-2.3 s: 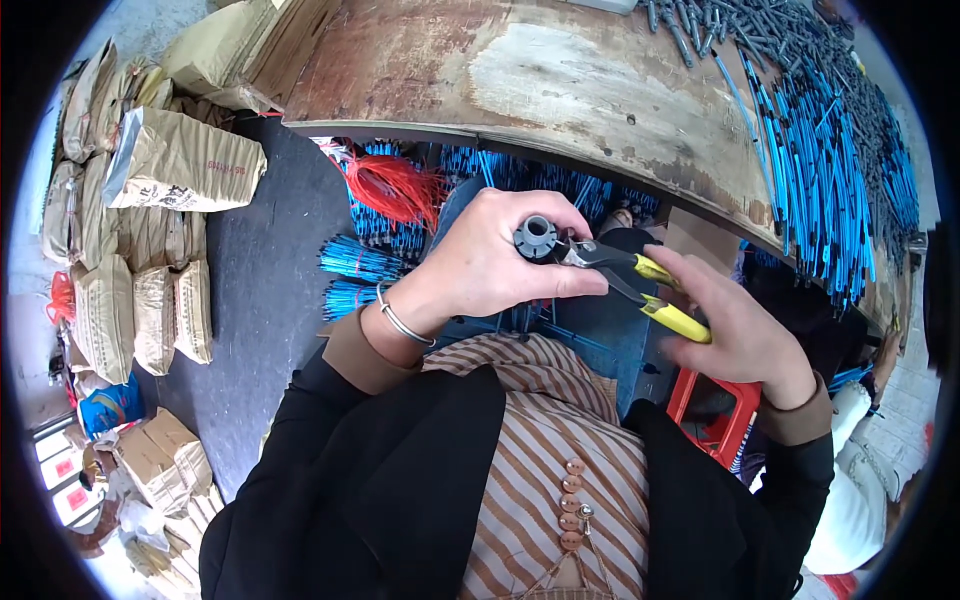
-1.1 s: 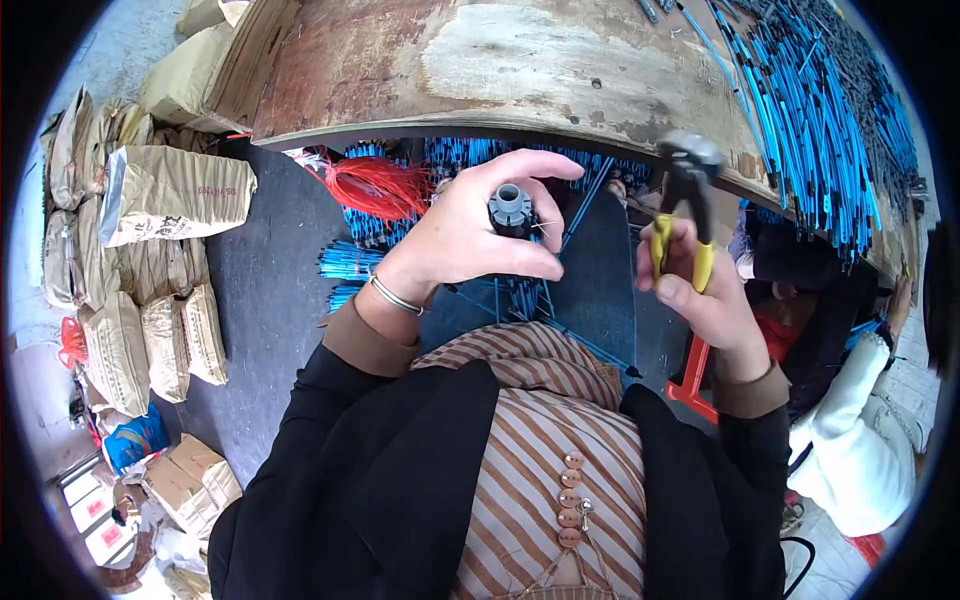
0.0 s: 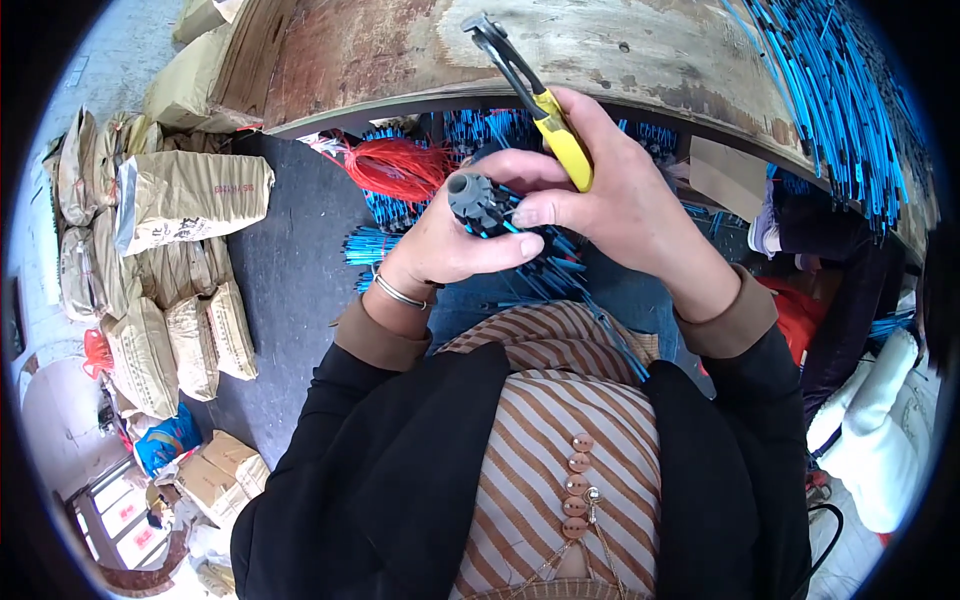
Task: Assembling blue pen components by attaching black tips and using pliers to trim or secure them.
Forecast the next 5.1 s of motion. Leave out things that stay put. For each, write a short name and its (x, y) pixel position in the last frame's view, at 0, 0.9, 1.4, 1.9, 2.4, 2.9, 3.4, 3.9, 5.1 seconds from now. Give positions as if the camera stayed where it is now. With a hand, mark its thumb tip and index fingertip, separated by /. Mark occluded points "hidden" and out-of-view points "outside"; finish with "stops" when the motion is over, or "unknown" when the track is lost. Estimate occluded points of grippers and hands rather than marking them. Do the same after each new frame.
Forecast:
yellow-handled pliers: (537, 102) (656, 56) (656, 56) (656, 56) (656, 54) (649, 41) (636, 184) (652, 178) (666, 264)
bundle of blue ribs with black tips: (528, 244) (496, 237) (489, 248) (519, 224) (501, 224) (502, 213) (523, 206) (521, 214) (556, 242)
left hand: (537, 243)/(558, 178) (485, 246)/(479, 112) (497, 263)/(499, 125) (517, 206)/(504, 164) (516, 204)/(497, 177) (535, 194)/(514, 148) (572, 227)/(548, 151) (575, 225)/(556, 174) (598, 282)/(597, 221)
right hand: (523, 209)/(540, 95) (500, 221)/(487, 204) (488, 222)/(484, 212) (529, 191)/(526, 171) (694, 72)/(699, 41) (666, 71)/(668, 31) (675, 186)/(647, 135) (690, 176)/(652, 147) (713, 330)/(676, 247)

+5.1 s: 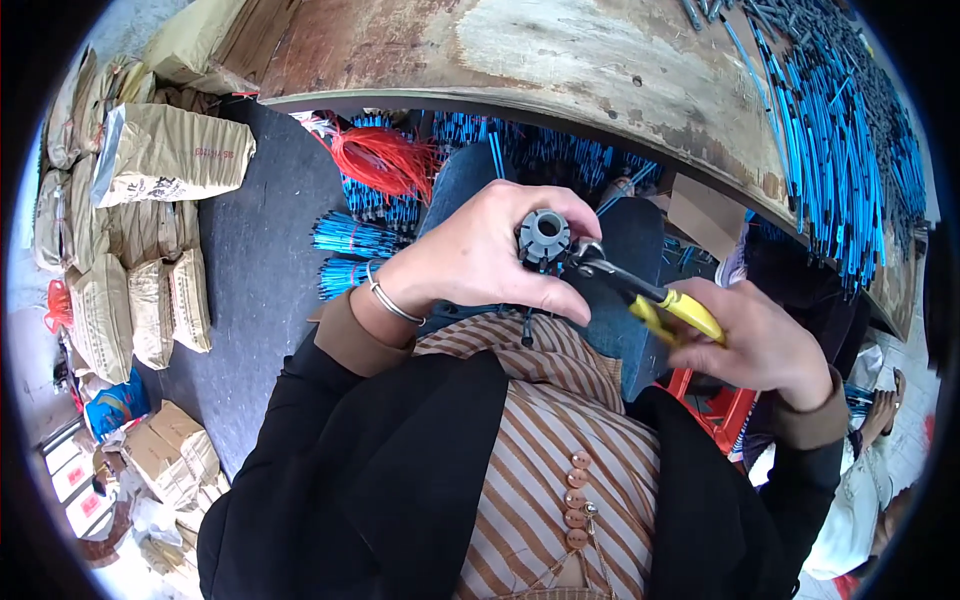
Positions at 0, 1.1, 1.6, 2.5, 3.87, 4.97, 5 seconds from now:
yellow-handled pliers: (645, 298) (643, 288) (625, 293) (719, 97) (723, 119) stops
bundle of blue ribs with black tips: (540, 262) (539, 262) (511, 256) (452, 223) (593, 336) (575, 316) (580, 311)
left hand: (576, 307)/(584, 248) (575, 300)/(585, 255) (546, 290)/(555, 248) (379, 148)/(396, 125) (486, 225)/(491, 199) (514, 208)/(519, 196) (506, 199)/(512, 188)
right hand: (678, 364)/(654, 282) (681, 333)/(653, 266) (667, 341)/(650, 294) (720, 121)/(742, 102) (606, 365)/(600, 316) (620, 381)/(616, 364) (625, 375)/(626, 356)

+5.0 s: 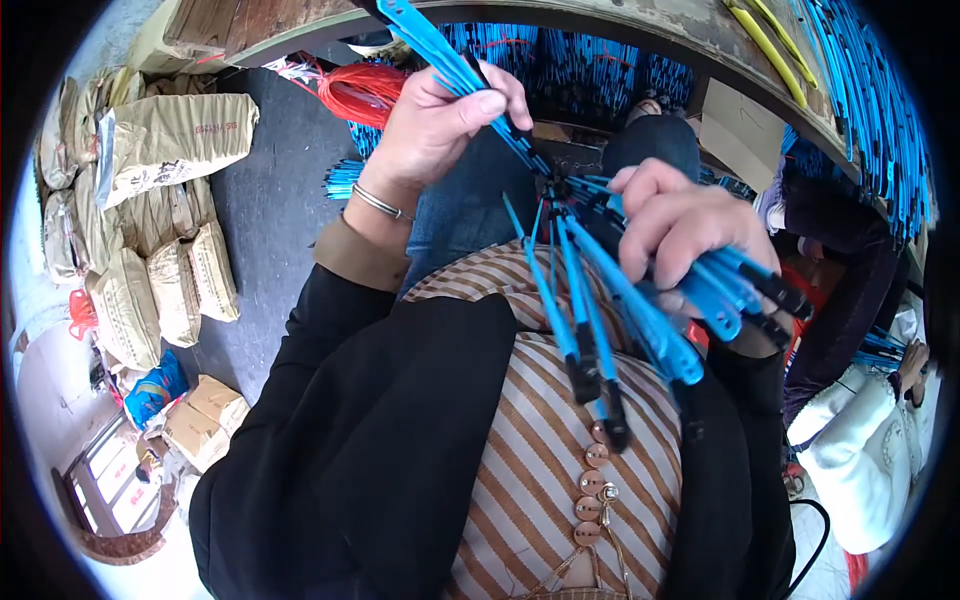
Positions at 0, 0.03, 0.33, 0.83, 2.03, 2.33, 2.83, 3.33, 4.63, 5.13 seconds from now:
bundle of blue ribs with black tips: (593, 240) (598, 233) (588, 232) (613, 211) (614, 217) (612, 196) (539, 166) (519, 203) (563, 160) (615, 160)
left hand: (510, 117)/(515, 102) (499, 106)/(505, 92) (553, 157)/(534, 156) (592, 177)/(574, 185) (593, 179)/(585, 182) (597, 165)/(599, 153) (517, 176)/(536, 144) (497, 231)/(535, 184) (573, 173)/(571, 142) outside
right hand: (653, 325)/(647, 302) (658, 317)/(659, 291) (606, 245)/(633, 223) (628, 185)/(665, 145) (617, 187)/(652, 144) (638, 157)/(667, 127) (655, 206)/(671, 54) (541, 238)/(533, 195) (557, 197)/(581, 183) (606, 194)/(632, 172)

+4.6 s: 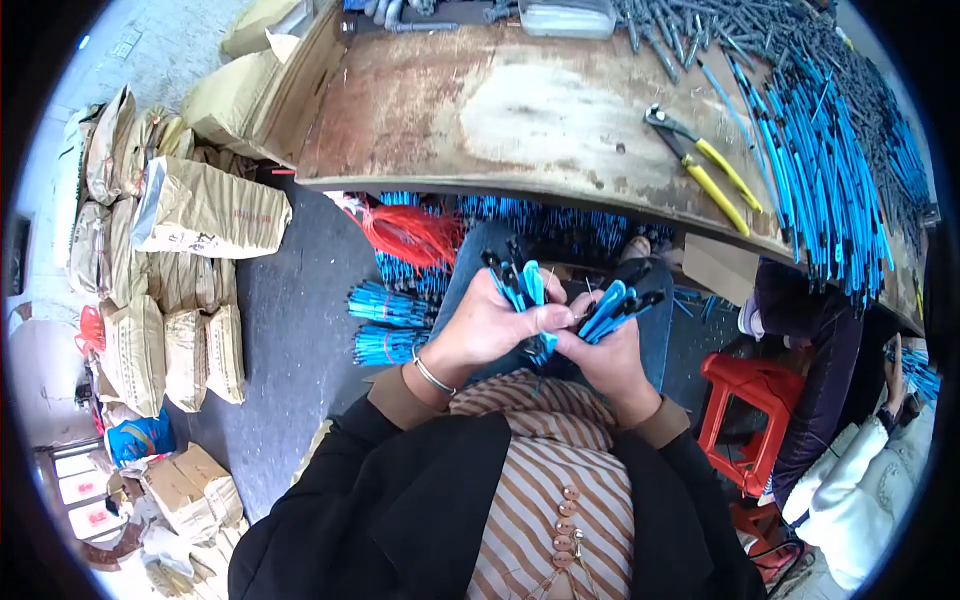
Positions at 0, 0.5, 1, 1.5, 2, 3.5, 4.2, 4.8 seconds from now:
bundle of blue ribs with black tips: (555, 312) (594, 309) (578, 319) (508, 338) (514, 341) (526, 325) (532, 326) (572, 360)
gray notched plastic hub: (425, 26) (425, 26) (389, 51) (472, 227) (520, 318) (529, 311) (536, 317) (565, 345)
left hand: (561, 323)/(560, 299) (476, 96)/(466, 54) (384, 66)/(368, 43) (473, 262)/(481, 196) (508, 321)/(531, 265) (530, 337)/(535, 302) (539, 345)/(538, 307) (557, 369)/(572, 339)
right hand: (550, 339)/(568, 328) (587, 335)/(606, 318) (576, 340)/(585, 321) (531, 357)/(521, 329) (529, 358)/(537, 331) (525, 340)/(542, 310) (530, 343)/(549, 312) (594, 368)/(581, 347)

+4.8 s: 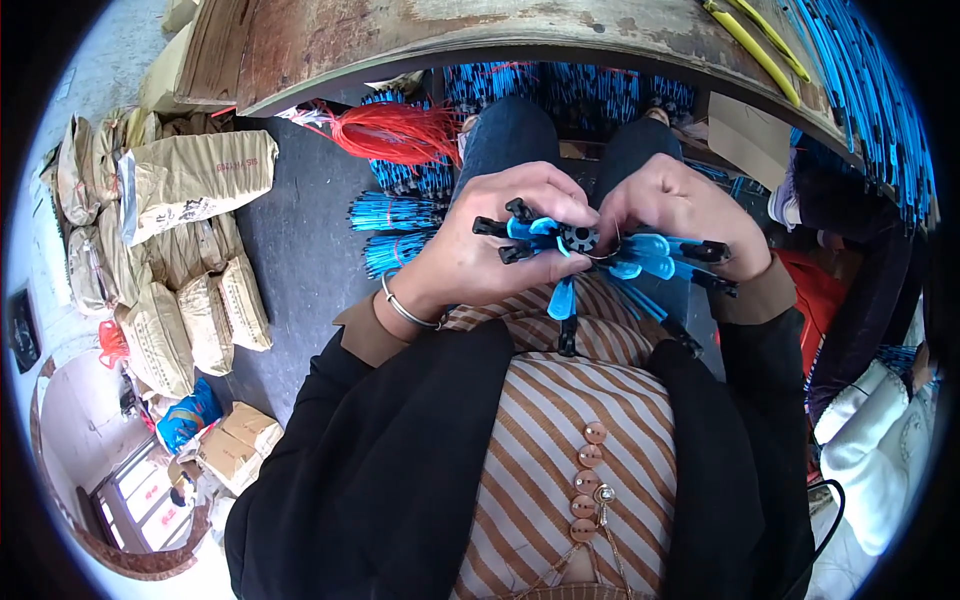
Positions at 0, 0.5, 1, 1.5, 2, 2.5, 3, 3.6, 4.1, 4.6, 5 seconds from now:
bundle of blue ribs with black tips: (593, 255) (600, 259) (605, 276) (580, 271) (572, 255) (544, 226) (543, 224) (553, 211) (553, 195) (594, 187) (607, 206)
gray notched plastic hub: (581, 237) (591, 228) (595, 255) (575, 247) (572, 229) (542, 215) (539, 218) (546, 207) (550, 198) (583, 186) (599, 207)
left hand: (575, 268)/(590, 228) (587, 259)/(601, 217) (586, 273)/(611, 230) (555, 277)/(600, 202) (542, 216)/(571, 118) (556, 245)/(539, 208) (560, 240)/(547, 196) (575, 233)/(559, 171) (572, 217)/(564, 158) (597, 204)/(581, 149) (613, 226)/(609, 169)
right hand: (621, 264)/(603, 238) (604, 260)/(609, 234) (601, 263)/(598, 214) (591, 280)/(577, 214) (569, 260)/(549, 188) (548, 230)/(567, 150) (568, 245)/(566, 202) (575, 231)/(562, 201) (588, 198)/(573, 173) (623, 201)/(622, 194) (636, 210)/(634, 205)

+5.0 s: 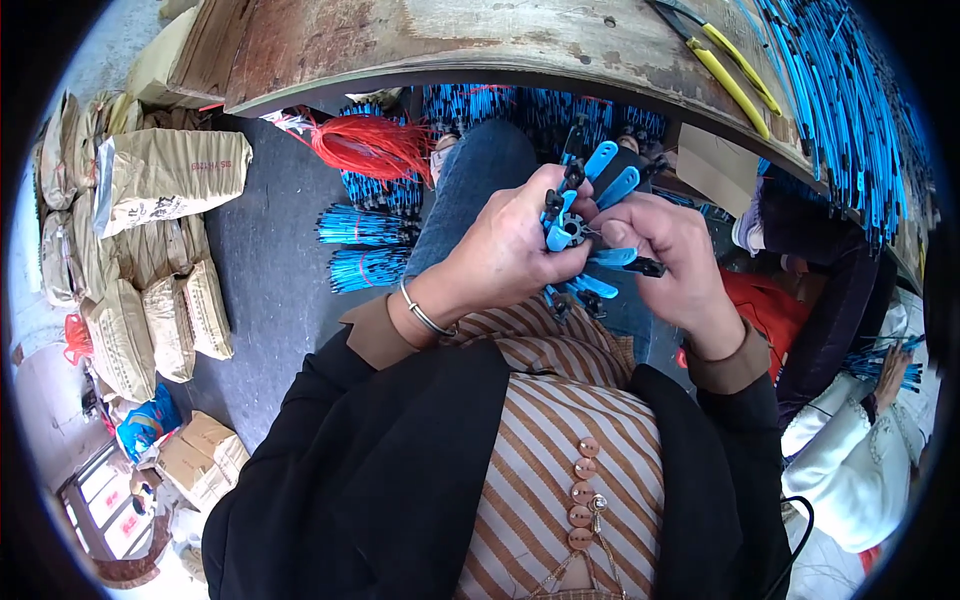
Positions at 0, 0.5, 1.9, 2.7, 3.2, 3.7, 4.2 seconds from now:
yellow-handled pliers: (710, 49) (710, 49) (627, 253) (606, 306) (609, 294) (626, 269) (617, 276)
bundle of blue ribs with black tips: (578, 228) (557, 214) (564, 218) (549, 241) (548, 230) (556, 226) (548, 235)
gray notched plastic hub: (570, 229) (544, 217) (549, 219) (535, 240) (535, 231) (541, 227) (534, 232)
left hand: (582, 248)/(582, 194) (566, 239)/(568, 198) (577, 250)/(571, 212) (552, 289)/(569, 250) (549, 282)/(571, 235) (573, 267)/(570, 232) (568, 273)/(563, 239)
right hand: (605, 233)/(603, 228) (688, 138)/(690, 128) (640, 276)/(632, 234) (635, 377)/(595, 319) (639, 367)/(598, 310) (666, 307)/(640, 235) (653, 311)/(631, 269)

